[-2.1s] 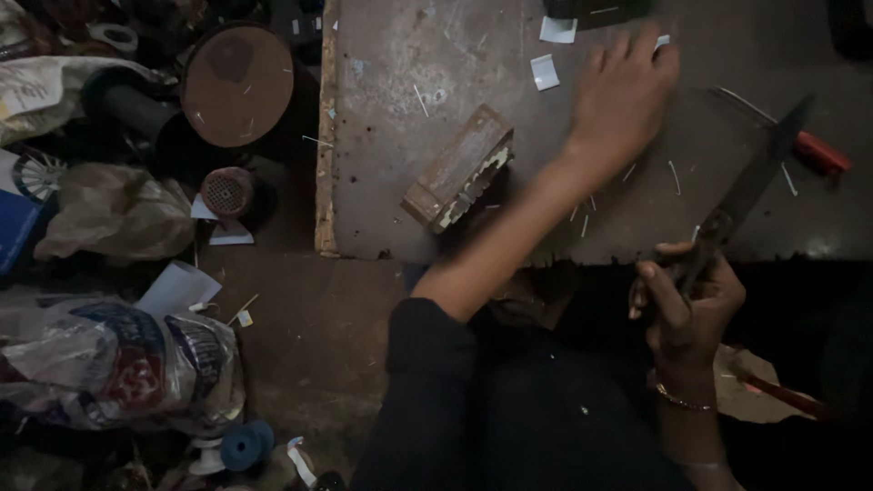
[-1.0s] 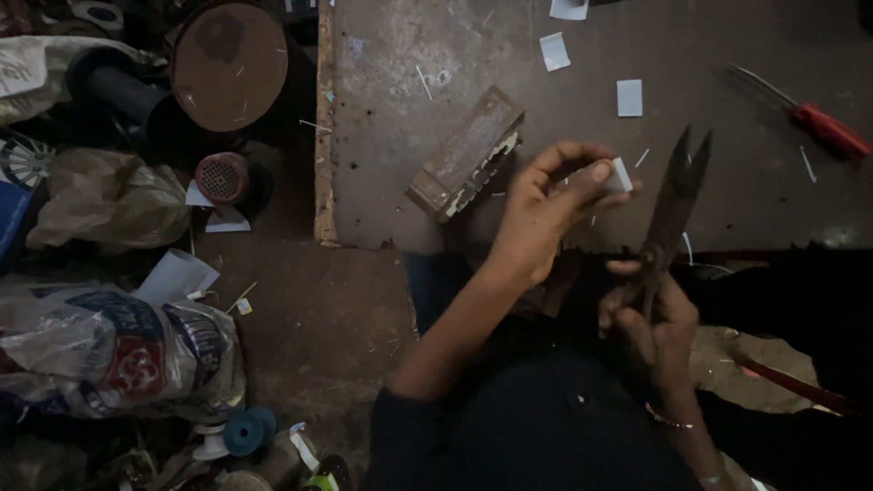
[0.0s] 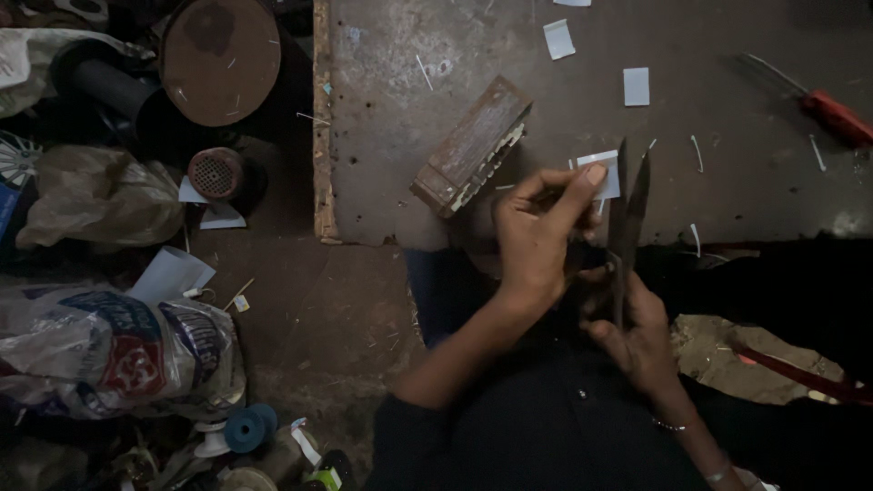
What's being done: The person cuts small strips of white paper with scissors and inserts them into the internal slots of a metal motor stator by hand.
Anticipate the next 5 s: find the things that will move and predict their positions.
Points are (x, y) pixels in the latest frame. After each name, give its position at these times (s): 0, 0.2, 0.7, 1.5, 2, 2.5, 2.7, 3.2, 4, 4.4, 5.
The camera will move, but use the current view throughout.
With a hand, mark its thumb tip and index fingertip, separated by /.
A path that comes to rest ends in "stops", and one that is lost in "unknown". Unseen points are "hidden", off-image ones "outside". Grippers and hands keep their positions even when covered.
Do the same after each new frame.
large metal scissors: (621, 259) (615, 261) (617, 262) (609, 263) (615, 288) (620, 294) stops
small white paper piece: (600, 175) (599, 176) (610, 181) (586, 162) (591, 180) (604, 189) (618, 198) (597, 173) (613, 185) (605, 189) (616, 192)
left hand: (591, 176)/(595, 175) (590, 176)/(597, 173) (600, 183)/(607, 176) (582, 168)/(583, 138) (575, 174)/(594, 157) (591, 187)/(606, 174) (602, 198)/(616, 182) (582, 174)/(588, 159) (599, 184)/(613, 165) (588, 190)/(603, 173) (600, 194)/(611, 181)
right hand: (590, 324)/(588, 275) (588, 323)/(587, 277) (588, 320)/(587, 285) (573, 307)/(581, 303) (608, 350)/(591, 327) (620, 357)/(597, 324) (605, 350)/(600, 333) (625, 372)/(601, 320) (624, 356)/(603, 319) (632, 362)/(602, 311) (631, 370)/(596, 321)

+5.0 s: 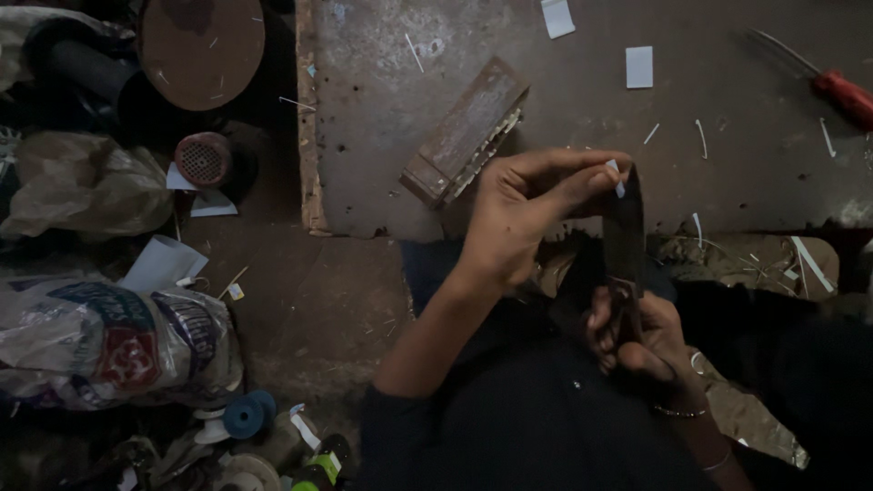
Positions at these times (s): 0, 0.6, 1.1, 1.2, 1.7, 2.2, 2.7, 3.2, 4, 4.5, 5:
large metal scissors: (625, 282) (706, 243) (791, 60) (771, 48) (728, 58) stops
rusty metal stator with yellow label: (465, 132) (465, 132) (465, 132) (465, 132) (465, 132) (465, 132) (465, 132) (465, 132) (512, 104) (480, 129) (488, 143)
small white paper piece: (615, 177) hidden hidden hidden (586, 185) (598, 221) (602, 258) (591, 273) (595, 217) (585, 227) (583, 223)
left hand: (598, 180)/(610, 166) (581, 176)/(599, 154) (572, 186)/(587, 165) (573, 189)/(584, 165) (575, 196)/(579, 185) (579, 224)/(575, 197) (596, 274)/(596, 253) (567, 268)/(570, 264) (550, 96)/(525, 72) (518, 115)/(484, 81) (538, 161)/(476, 112)
right hand: (629, 358)/(594, 308) (639, 304)/(654, 261) (749, 172)/(793, 95) (747, 149)/(782, 86) (638, 191)/(640, 175) (617, 226)/(614, 222) (624, 253)/(624, 243) (590, 295)/(595, 254) (588, 235)/(607, 207) (581, 233)/(604, 210) (584, 240)/(599, 217)

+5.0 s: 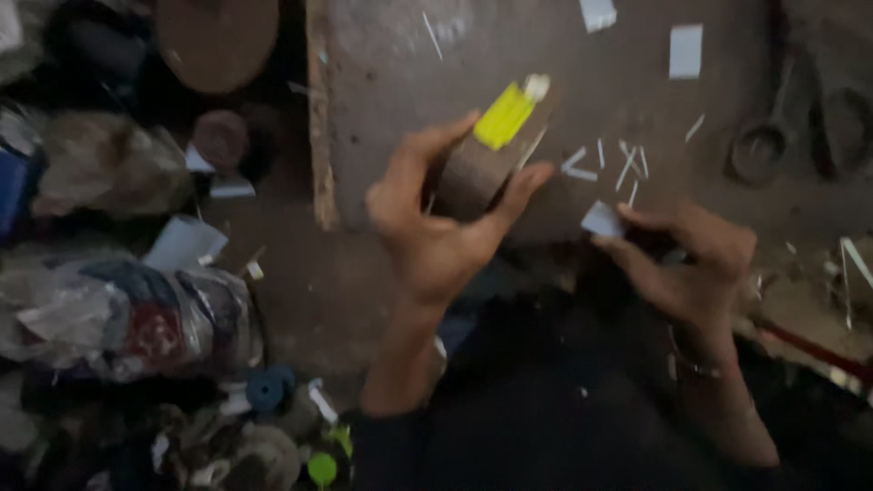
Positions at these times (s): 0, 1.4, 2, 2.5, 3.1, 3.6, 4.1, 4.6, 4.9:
large metal scissors: (798, 48) (798, 48) (798, 48) (798, 48) (798, 48) (798, 48) (798, 48) (798, 48) (828, 5)
rusty metal stator with yellow label: (496, 147) (490, 151) (487, 162) (483, 184) (493, 140) (487, 135) (502, 137) stops
small white paper piece: (603, 221) (509, 203) hidden hidden hidden hidden hidden hidden hidden
small white paper piece: outside outside outside outside outside (626, 36) (646, 160) (627, 221) (623, 215)
left hand: (554, 172)/(483, 115) (461, 191)/(450, 111) (452, 199)/(439, 109) (435, 222)/(449, 190) (447, 188)/(464, 170) (420, 207)/(426, 153) (537, 255)/(532, 229) (622, 232)/(612, 215) (609, 228)/(614, 202)
right hand: (602, 239)/(622, 216) (530, 217)/(546, 190) (525, 190)/(550, 180) (527, 187)/(545, 170) outside outside/(671, 2) (650, 201)/(650, 188) (638, 243)/(645, 220) (776, 145)/(814, 131)

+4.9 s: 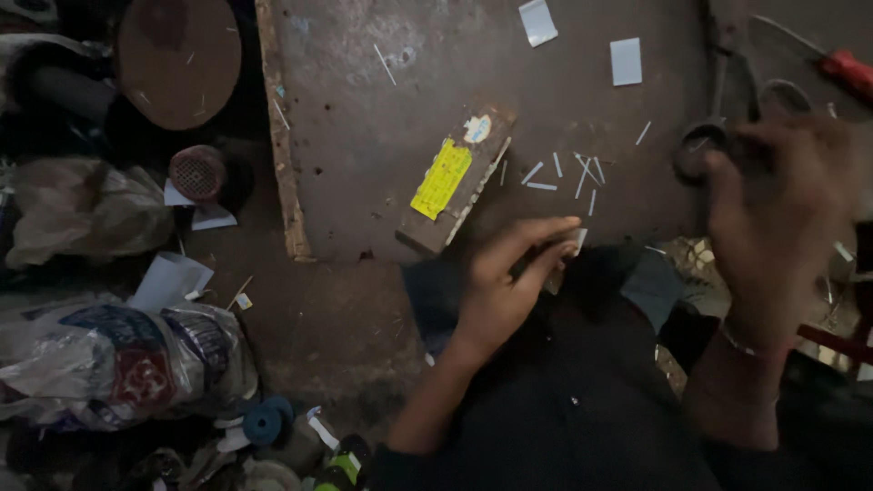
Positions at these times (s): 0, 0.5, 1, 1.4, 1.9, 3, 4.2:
large metal scissors: (733, 41) (749, 172) (729, 261) (726, 324) (648, 322) (652, 275) (638, 317)
small white paper piece: (578, 241) (584, 232) (600, 220) (601, 197) (626, 211) (589, 228) (626, 230)
left hand: (567, 254)/(568, 229) (570, 254)/(573, 239) (574, 220)/(578, 208) (578, 198)/(596, 166) (605, 210)/(622, 182) (590, 208)/(580, 184) (608, 223)/(629, 199)
right hand: (709, 166)/(739, 152) (714, 254)/(741, 220) (672, 335)/(696, 278) (670, 372)/(662, 323) (638, 385)/(613, 350) (626, 328)/(623, 302) (613, 375)/(619, 343)

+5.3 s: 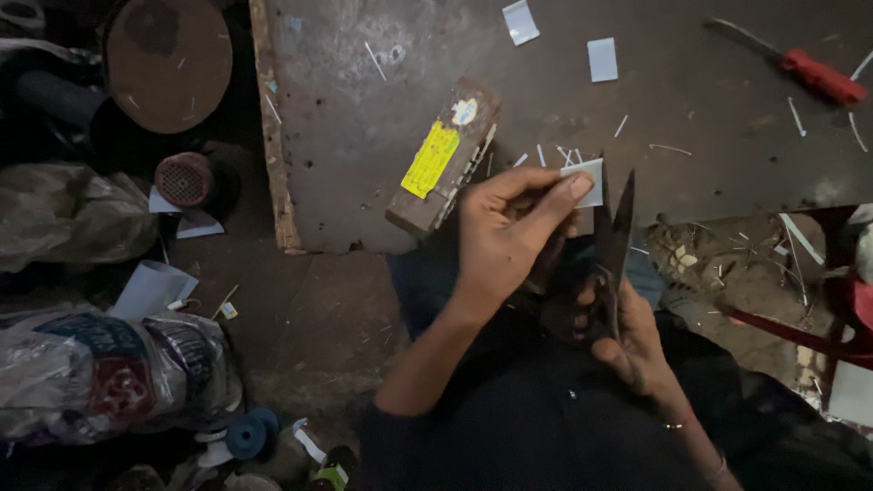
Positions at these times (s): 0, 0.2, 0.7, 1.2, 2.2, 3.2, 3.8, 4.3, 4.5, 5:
large metal scissors: (608, 273) (599, 269) (600, 268) (595, 263) (666, 100) stops
rusty metal stator with yellow label: (443, 158) (443, 158) (443, 158) (443, 158) (443, 158) (443, 158) (397, 204) (388, 210) (390, 221) (409, 205)
small white paper piece: (585, 183) (582, 187) (588, 190) (584, 185) (558, 282) (545, 264) (436, 252) (417, 259) (420, 267) hidden
left hand: (578, 188)/(582, 178) (579, 187)/(582, 182) (585, 190)/(586, 190) (584, 183)/(584, 191) (550, 301)/(544, 299) (515, 229)/(488, 196) (409, 228)/(365, 173) (370, 283)/(327, 175) (352, 293)/(343, 183) (382, 209)/(394, 178)
right hand: (598, 350)/(582, 291) (589, 345)/(579, 275) (581, 341)/(578, 291) (565, 323)/(575, 296) (582, 288)/(573, 274) (551, 280)/(561, 254) (453, 262)/(457, 246) (428, 277)/(433, 251) (429, 263)/(439, 242) (448, 260)/(462, 254)

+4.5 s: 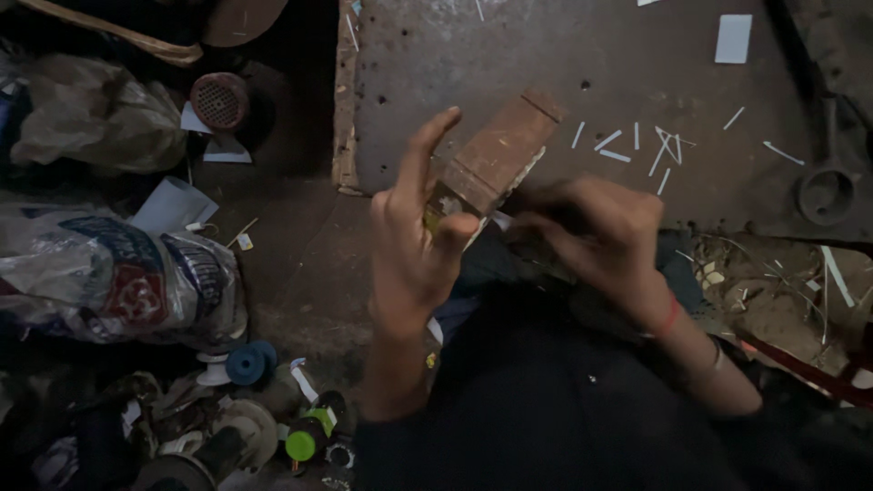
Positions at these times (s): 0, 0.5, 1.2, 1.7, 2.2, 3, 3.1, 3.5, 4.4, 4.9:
large metal scissors: (823, 82) (823, 82) (823, 82) (824, 103) (777, 198) (706, 263) (700, 268) (680, 275) (745, 233) outside
rusty metal stator with yellow label: (495, 161) (515, 148) (536, 98) (519, 110) stops
small white paper piece: (733, 38) (733, 38) (733, 38) (733, 38) (720, 24) (727, 102) (724, 117) (719, 149) (693, 141) hidden
left hand: (464, 225)/(446, 111) (501, 143)/(503, 116) (559, 101)/(553, 116) (636, 177)/(660, 154) (724, 77)/(754, 43) (701, 97)/(731, 85) (694, 115)/(723, 101) (699, 150)/(718, 135) (682, 144)/(704, 118) (684, 141)/(687, 129)
right hand: (511, 218)/(528, 196) (528, 219)/(546, 215) (700, 175)/(716, 184) (825, 185)/(831, 164) (746, 275)/(777, 232) (710, 344)/(652, 311) (691, 345)/(648, 316) (641, 335)/(638, 315) (681, 278)/(690, 268) (797, 75)/(794, 100)

